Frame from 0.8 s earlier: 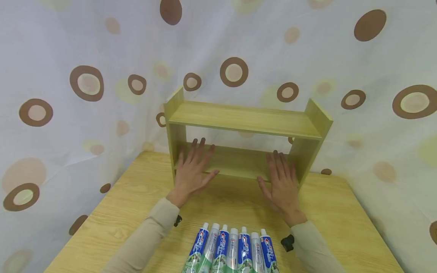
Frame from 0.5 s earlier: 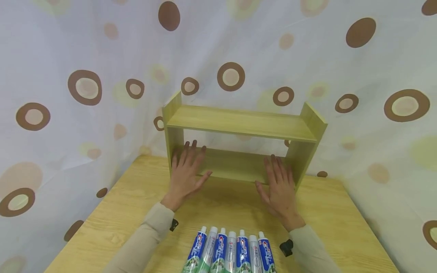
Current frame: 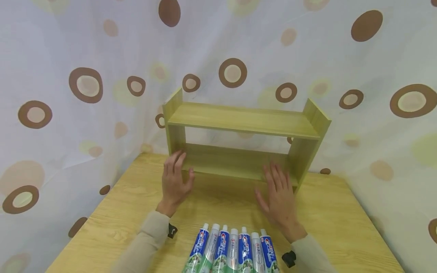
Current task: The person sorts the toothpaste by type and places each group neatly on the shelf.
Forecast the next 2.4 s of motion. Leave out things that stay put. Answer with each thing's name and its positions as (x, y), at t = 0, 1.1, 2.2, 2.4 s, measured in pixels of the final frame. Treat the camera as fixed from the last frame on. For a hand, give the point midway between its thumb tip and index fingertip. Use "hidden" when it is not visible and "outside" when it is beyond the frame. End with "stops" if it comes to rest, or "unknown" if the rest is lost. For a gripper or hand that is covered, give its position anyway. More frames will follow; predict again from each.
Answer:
left hand: (194, 161) (180, 166) stops
right hand: (264, 176) (263, 218) (270, 248) unknown

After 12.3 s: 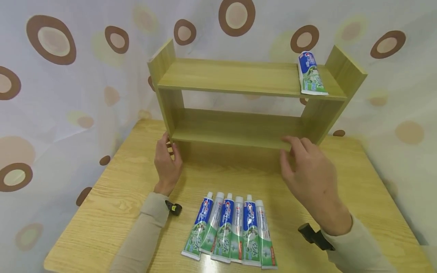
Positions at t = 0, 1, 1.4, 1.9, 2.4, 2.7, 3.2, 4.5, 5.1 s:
right hand: (285, 146) (274, 179) (272, 184) (268, 195) (264, 203) (262, 206) (261, 211) (267, 225) (269, 219)

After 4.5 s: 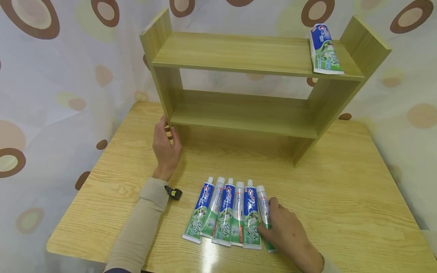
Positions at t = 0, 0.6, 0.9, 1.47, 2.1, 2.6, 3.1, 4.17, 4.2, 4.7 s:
silver and green toothpaste tube: (266, 217) (269, 213) (274, 202) (284, 183) (292, 164) (295, 154) (295, 145) (294, 123) (294, 123) (292, 117)
right hand: (268, 212) (271, 205) (275, 193) (282, 174) (289, 158) (293, 148) (294, 140) (293, 117) stops

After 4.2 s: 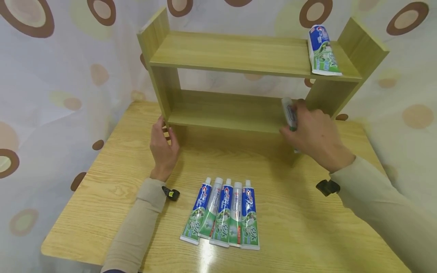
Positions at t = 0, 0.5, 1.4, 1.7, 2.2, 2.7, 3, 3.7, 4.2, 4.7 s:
silver and green toothpaste tube: (292, 124) (290, 118) (288, 115) (287, 115) (287, 115) (288, 115) (290, 116) stops
right hand: (291, 117) (292, 116) (291, 115) (290, 114) (290, 114) (291, 115) (290, 114) (283, 143) (278, 154) (270, 166)

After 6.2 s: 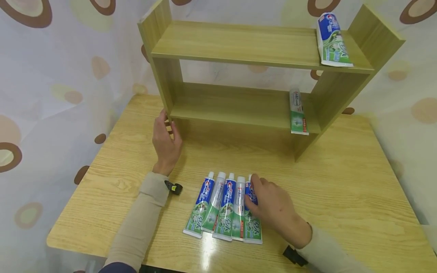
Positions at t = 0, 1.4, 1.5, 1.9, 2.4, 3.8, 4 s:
blue and green toothpaste tube: (252, 210) (253, 210) (253, 210) (253, 210) (255, 210) (257, 205) (258, 203)
right hand: (253, 189) (253, 197) (253, 197) (254, 198) (255, 201) (258, 201) (258, 198)

